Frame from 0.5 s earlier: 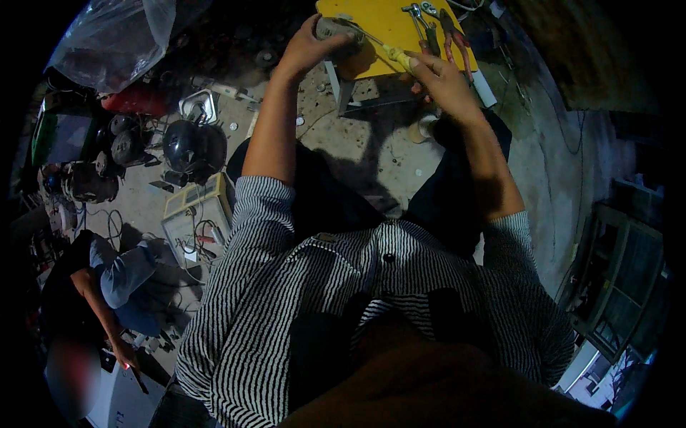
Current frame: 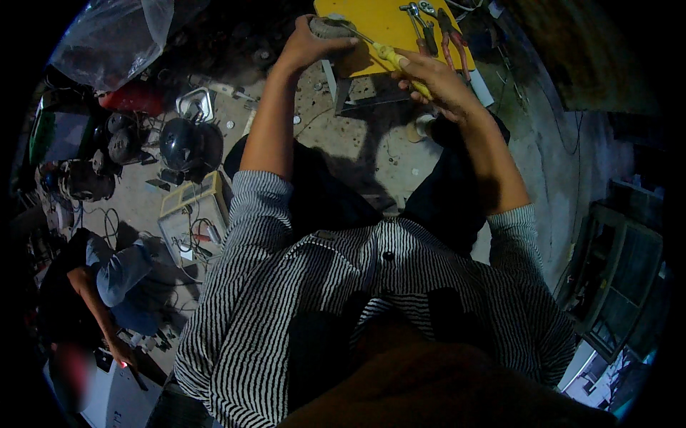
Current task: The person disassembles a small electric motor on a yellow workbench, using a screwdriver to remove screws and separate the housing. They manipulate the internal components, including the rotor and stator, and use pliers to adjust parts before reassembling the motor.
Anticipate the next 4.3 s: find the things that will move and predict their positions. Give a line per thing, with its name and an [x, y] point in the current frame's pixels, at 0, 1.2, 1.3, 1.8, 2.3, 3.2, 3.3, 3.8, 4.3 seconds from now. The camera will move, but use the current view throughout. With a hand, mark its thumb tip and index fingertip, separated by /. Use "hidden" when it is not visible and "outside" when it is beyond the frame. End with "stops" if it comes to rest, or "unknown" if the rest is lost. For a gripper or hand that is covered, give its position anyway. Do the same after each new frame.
round gray electric motor: [333, 29] [338, 29] [340, 28] [336, 26] [347, 36] [345, 40] [344, 39] [346, 39] [346, 31]
yellow-handled screwdriver: [390, 56] [394, 53] [398, 53] [384, 56] [383, 54] [381, 67] [380, 67] [377, 70] [374, 64]
left hand: [353, 46]/[315, 19] [355, 47]/[319, 18] [358, 47]/[321, 17] [357, 43]/[317, 17] [364, 56]/[323, 21] [361, 59]/[324, 20] [360, 59]/[325, 20] [359, 60]/[326, 21] [358, 54]/[326, 10]
right hand: [398, 61]/[388, 53] [400, 55]/[389, 51] [402, 51]/[394, 52] [388, 59]/[381, 48] [385, 65]/[381, 50] [381, 79]/[383, 56] [378, 80]/[381, 58] [374, 83]/[379, 60] [373, 76]/[382, 56]

